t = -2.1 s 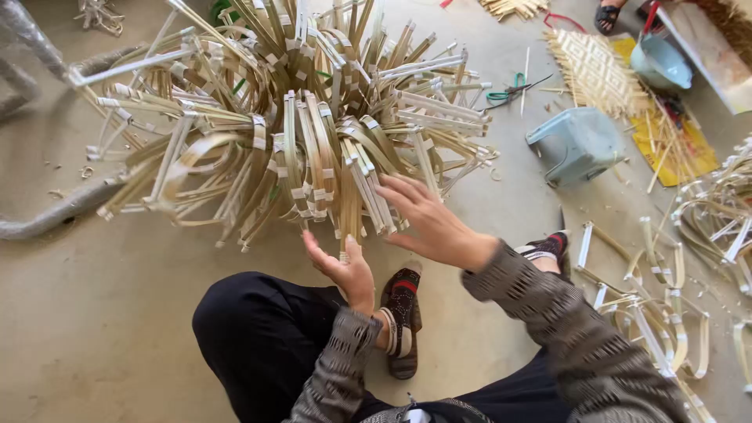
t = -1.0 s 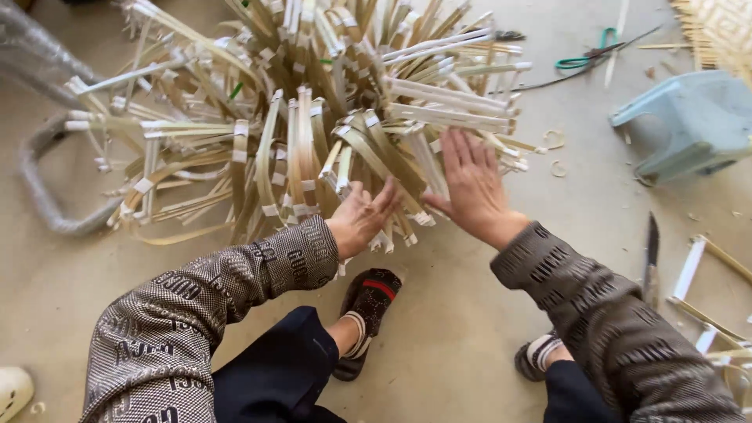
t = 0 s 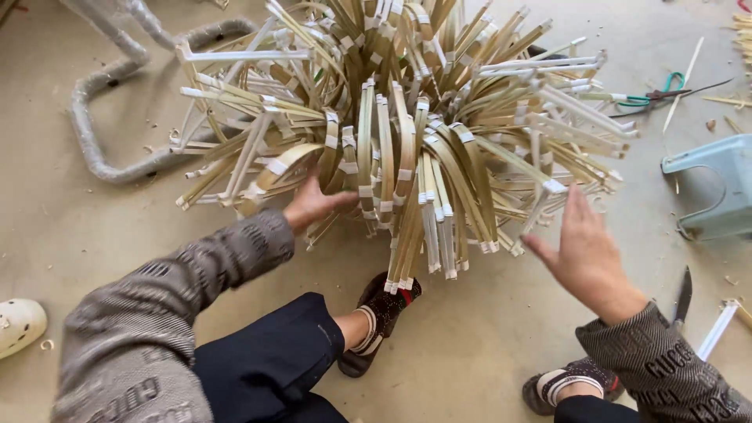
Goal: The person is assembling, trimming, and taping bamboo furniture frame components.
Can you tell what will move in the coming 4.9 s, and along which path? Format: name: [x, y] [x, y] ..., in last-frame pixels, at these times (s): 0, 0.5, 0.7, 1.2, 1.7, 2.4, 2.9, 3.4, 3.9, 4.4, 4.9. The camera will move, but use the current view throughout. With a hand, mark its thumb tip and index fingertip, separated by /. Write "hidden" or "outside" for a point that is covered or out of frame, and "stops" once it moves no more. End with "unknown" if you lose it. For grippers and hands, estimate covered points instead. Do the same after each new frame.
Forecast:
large bundle of bamboo frames: [399, 129] [429, 109] [464, 130] [454, 164] [440, 147] [435, 140] [423, 153] [426, 154] [429, 152] [435, 150] [444, 154]
green plastic tie string: hidden hidden hidden hidden hidden hidden [439, 190] [441, 201] [439, 206] [440, 240] [482, 269]
left hand: [358, 194]/[315, 142] [454, 91]/[478, 94] [540, 140]/[503, 108] [495, 252]/[511, 240] [405, 209]/[405, 201] [474, 189]/[484, 169] [393, 211]/[385, 224] [401, 213]/[390, 222] [409, 240]/[397, 233] [412, 234]/[405, 237] [429, 207]/[437, 199]
right hand: [528, 238]/[580, 186] [521, 264]/[565, 223] [540, 256]/[585, 219] [470, 264]/[489, 240] [466, 258]/[444, 233] [406, 252]/[423, 202] [476, 209]/[463, 183] [442, 210]/[450, 211] [432, 214]/[448, 196] [431, 197]/[445, 203] [508, 296]/[514, 302]

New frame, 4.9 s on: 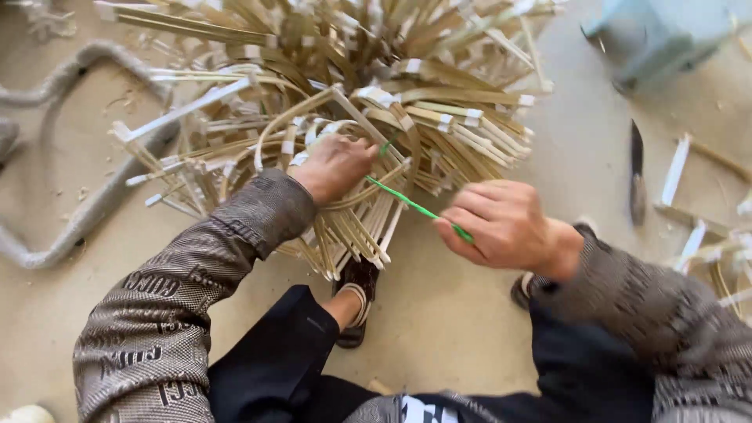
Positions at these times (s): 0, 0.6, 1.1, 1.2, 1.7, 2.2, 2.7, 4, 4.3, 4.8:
large bundle of bamboo frames: [335, 100] [341, 108] [285, 125] [304, 111] [314, 106] [308, 136] stops
green plastic tie string: [411, 203] [361, 159] [489, 84] [580, 69] [585, 291] outside outside stops
left hand: [360, 159]/[366, 148] [318, 176]/[334, 141] [356, 278]/[397, 257] [359, 246]/[390, 236] [345, 191]/[376, 182] [346, 192]/[375, 180] [396, 237]/[435, 185] [426, 318]/[447, 288] [417, 363]/[435, 339] [431, 339]/[442, 324]
right hand: [442, 220]/[451, 223] [382, 161]/[374, 143] [527, 85]/[519, 79] [568, 97]/[562, 92] [688, 272]/[683, 262] outside outside outside outside outside

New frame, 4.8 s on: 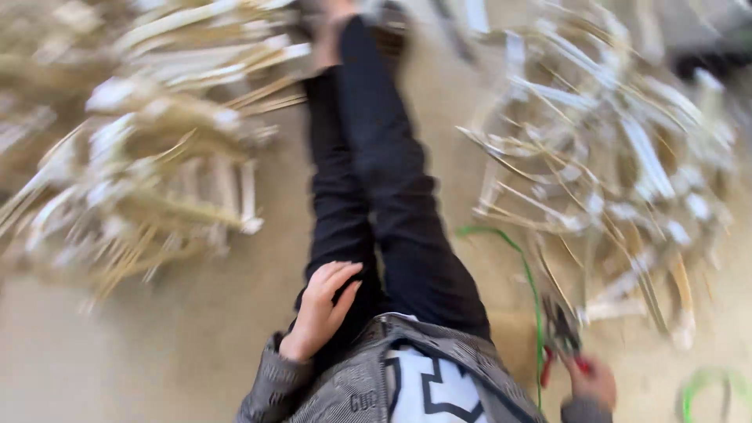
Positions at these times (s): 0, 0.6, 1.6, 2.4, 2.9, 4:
red-handled pruning shears: [564, 341] [406, 266] [335, 152] [337, 208] [341, 280] [401, 179]
U-shaped bamboo frame with white crossbar: [83, 153] [83, 153] [167, 125] [312, 162] [298, 220] [311, 326]
left hand: [352, 285]/[354, 267] [87, 233]/[52, 204] [10, 213]/outside [242, 198]/[259, 172] [267, 196]/[266, 175] [318, 229]/[325, 213]
right hand: [557, 350]/[566, 352] [438, 263]/[422, 239] [344, 179]/[328, 144] [327, 261]/[323, 222] [322, 316]/[312, 284] [401, 201]/[389, 150]

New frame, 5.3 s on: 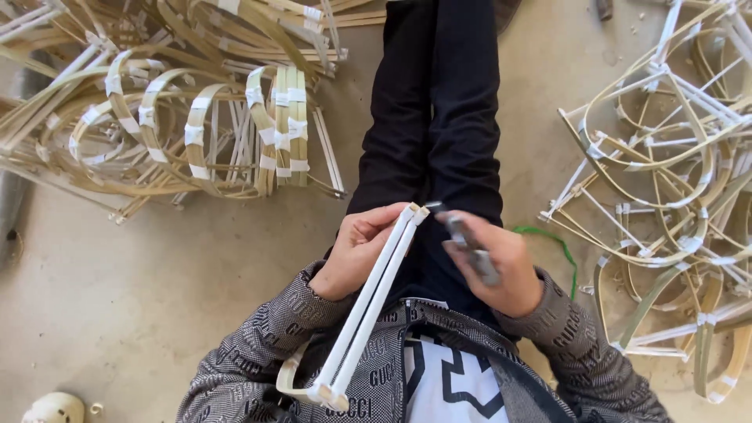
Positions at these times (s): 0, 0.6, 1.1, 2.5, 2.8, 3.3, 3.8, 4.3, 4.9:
red-handled pruning shears: [470, 247] [449, 237] [445, 232] [544, 205] [479, 229] [459, 242] [447, 225] [417, 200] [417, 200]
U-shaped bamboo frame with white crossbar: [347, 317] [378, 318] [375, 313] [376, 315] [387, 330] [363, 328] [368, 322] [394, 163] [491, 165]
left hand: [406, 223]/[422, 205] [402, 225]/[416, 201] [397, 226]/[413, 206] [418, 211]/[433, 186] [418, 227]/[434, 201] [407, 235]/[428, 216] [397, 232]/[417, 217] [300, 130]/[298, 88] [426, 269]/[445, 234]
right hand: [448, 243]/[448, 209] [446, 250]/[452, 196] [441, 235]/[446, 204] [502, 207]/[528, 170] [500, 213]/[499, 187] [465, 253]/[456, 201] [446, 228]/[450, 208] [482, 219]/[469, 174] [484, 191]/[478, 174]

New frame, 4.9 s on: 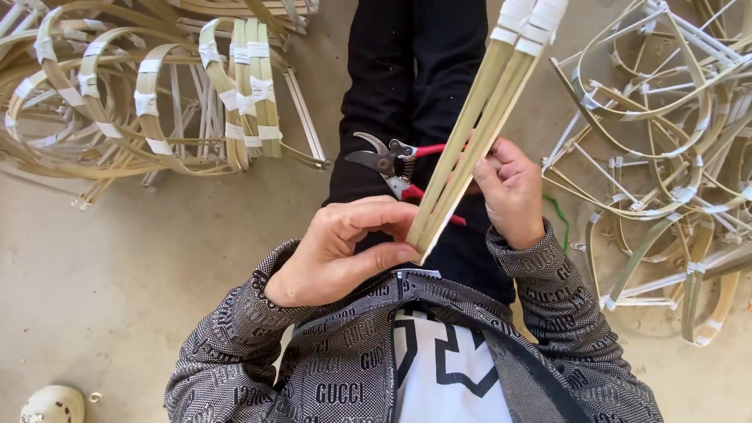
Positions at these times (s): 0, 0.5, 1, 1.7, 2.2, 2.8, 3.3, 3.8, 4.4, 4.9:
red-handled pruning shears: [402, 168] [402, 168] [402, 168] [398, 172] [471, 165] [498, 182] [459, 206] [429, 232] [491, 166] [440, 163]
U-shaped bamboo frame with white crossbar: [476, 135] [635, 83] stops
U-shaped bamboo frame with white crossbar: [226, 88] [226, 88] [172, 93] [57, 83] [211, 246] [341, 320] [350, 328] [327, 314] [346, 266] [374, 307]
left hand: [411, 254]/[430, 214] [288, 129]/[286, 89] [199, 139]/[205, 99] [18, 115]/outside [309, 162]/[329, 153] [373, 213]/[390, 196] [381, 222]/[399, 207] [380, 232]/[402, 210] [318, 174]/[329, 148] [373, 227]/[389, 182]
right hand: [474, 160]/[467, 140] [715, 159]/[698, 140] [508, 171]/[506, 147] [409, 203]/[409, 137] [451, 180]/[459, 141] [455, 207]/[464, 159] [450, 223]/[446, 175] [442, 248]/[426, 192] [451, 197]/[457, 168] [393, 207]/[397, 174]

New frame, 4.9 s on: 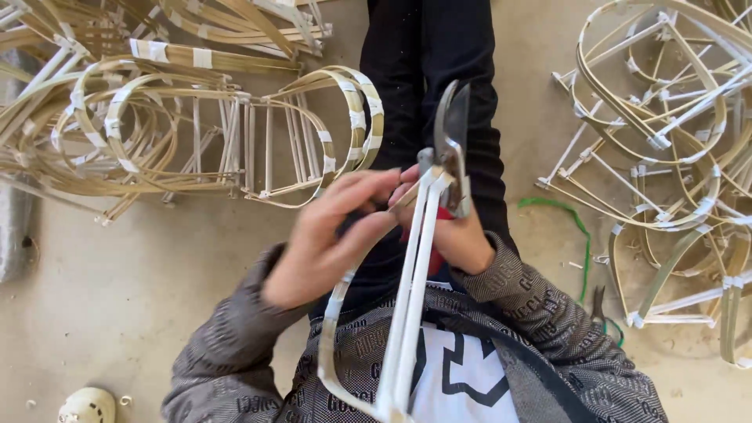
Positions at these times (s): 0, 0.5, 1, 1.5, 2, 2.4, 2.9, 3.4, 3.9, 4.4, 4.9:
red-handled pruning shears: [450, 170] [602, 191] [454, 218] [441, 221] [430, 224] [421, 227] stops
U-shaped bamboo frame with white crossbar: [382, 300] [370, 312] [365, 313] [362, 312] [314, 190] [397, 144] [471, 136] [404, 112] [408, 91] [349, 51] [277, 47]
green-handled scissors: [604, 320] [604, 320] [604, 320] [604, 320] [604, 320] [604, 320] [604, 320] [604, 320] [547, 310] [619, 304] [539, 179]
left hand: [381, 225]/[396, 183] [399, 210]/[411, 185] [391, 213]/[403, 190] [396, 217]/[412, 195] [251, 121]/[255, 87] [314, 184]/[288, 95] [409, 251]/[431, 251] [326, 213]/[346, 218] [335, 172]/[360, 172] [310, 158]/[337, 153] [280, 197]/[306, 183]
right hand: [404, 212]/[408, 181] [505, 193]/[545, 144] [455, 228]/[457, 175] [445, 222]/[444, 179] [423, 260]/[432, 182] [464, 194]/[457, 165] [486, 177]/[470, 157] [524, 253]/[529, 235] [540, 322]/[567, 314] [568, 285]/[602, 276] [505, 175]/[528, 138]

